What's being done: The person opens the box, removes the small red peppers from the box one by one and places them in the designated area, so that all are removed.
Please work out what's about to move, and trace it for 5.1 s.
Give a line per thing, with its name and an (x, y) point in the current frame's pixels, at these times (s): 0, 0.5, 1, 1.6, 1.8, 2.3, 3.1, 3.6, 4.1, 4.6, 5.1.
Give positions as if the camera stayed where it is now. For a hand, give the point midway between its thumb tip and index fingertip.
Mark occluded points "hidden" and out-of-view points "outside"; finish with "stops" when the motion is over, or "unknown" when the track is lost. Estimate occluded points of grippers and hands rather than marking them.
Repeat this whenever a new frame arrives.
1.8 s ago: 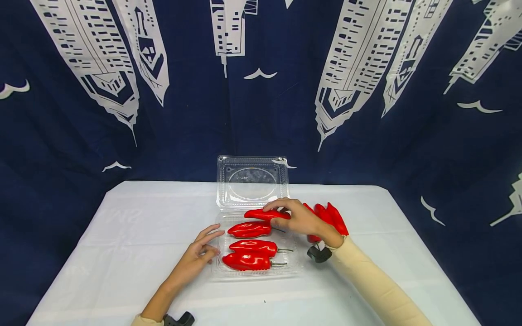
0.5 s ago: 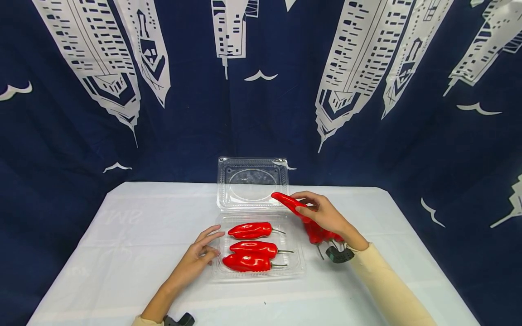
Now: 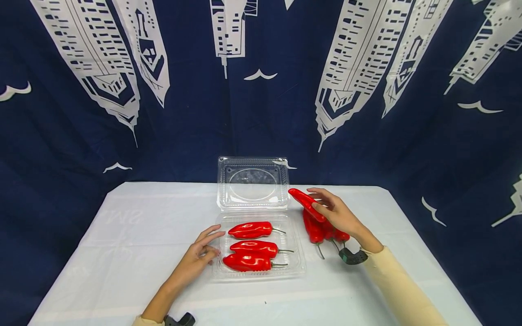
red pepper: (308, 204) (324, 206) (338, 208) (348, 210) (351, 211) (353, 216) (351, 221) stops
right hand: (315, 199) (332, 198) (346, 201) (353, 205) (355, 206) (356, 211) stops

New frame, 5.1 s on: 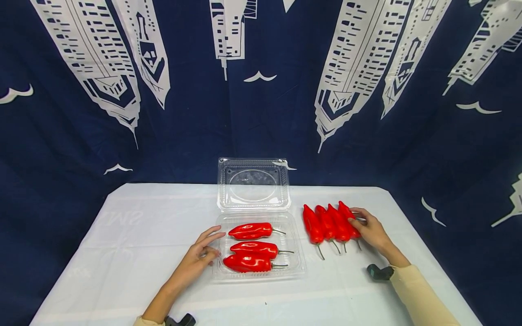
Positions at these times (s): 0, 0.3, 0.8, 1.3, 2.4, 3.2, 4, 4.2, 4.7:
right hand: (355, 215) (355, 214) (357, 213) (359, 209) (325, 211) (291, 233) (266, 261) (264, 264) (262, 266)

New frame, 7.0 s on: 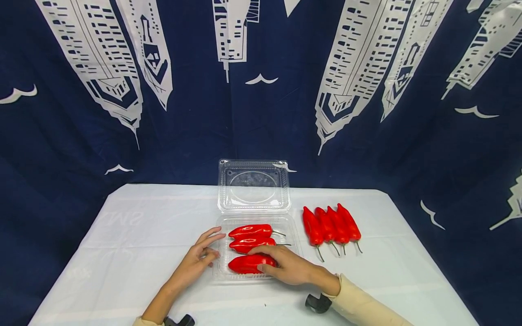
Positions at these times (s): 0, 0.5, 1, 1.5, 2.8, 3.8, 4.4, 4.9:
red pepper: (252, 264) (254, 262) (259, 249) (267, 246) (295, 242) (319, 253) (324, 260) (326, 266)
right hand: (259, 262) (260, 259) (264, 247) (267, 243) (295, 238) (318, 248) (324, 253) (325, 259)

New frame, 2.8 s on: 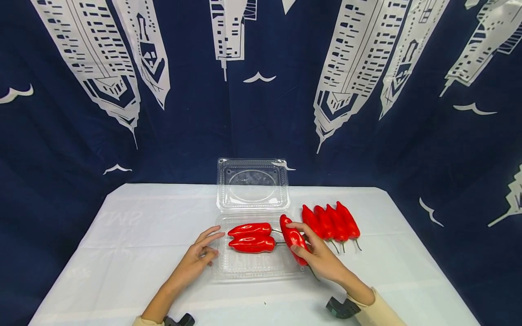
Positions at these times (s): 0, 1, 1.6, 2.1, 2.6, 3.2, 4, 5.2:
red pepper: (294, 241) (318, 251) (324, 258) (325, 264) (326, 268) (326, 272) stops
right hand: (294, 236) (317, 246) (324, 252) (324, 257) (324, 262) (324, 267) stops

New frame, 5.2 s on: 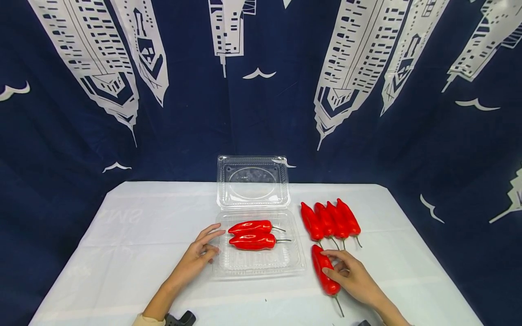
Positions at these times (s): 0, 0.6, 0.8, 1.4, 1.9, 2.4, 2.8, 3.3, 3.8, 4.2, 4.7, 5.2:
right hand: (328, 263) (330, 257) (329, 255) (322, 249) (314, 243) (301, 240) (293, 238) (275, 233) (262, 237) (258, 241) (259, 243) (259, 246)

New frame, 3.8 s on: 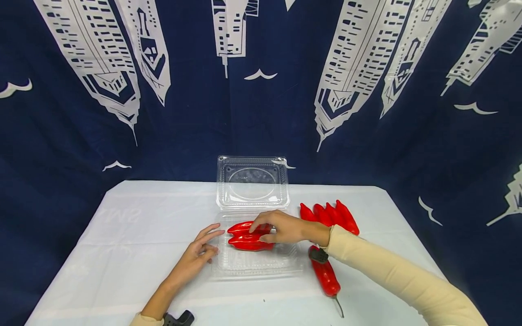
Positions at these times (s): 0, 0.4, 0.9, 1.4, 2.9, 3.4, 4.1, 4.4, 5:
red pepper: (252, 243) (252, 243) (252, 243) (252, 244) (252, 249) (253, 247) (252, 244) (254, 241) (261, 236)
right hand: (261, 237) (257, 241) (259, 243) (259, 246) (258, 252) (258, 250) (258, 249) (259, 247) (263, 241)

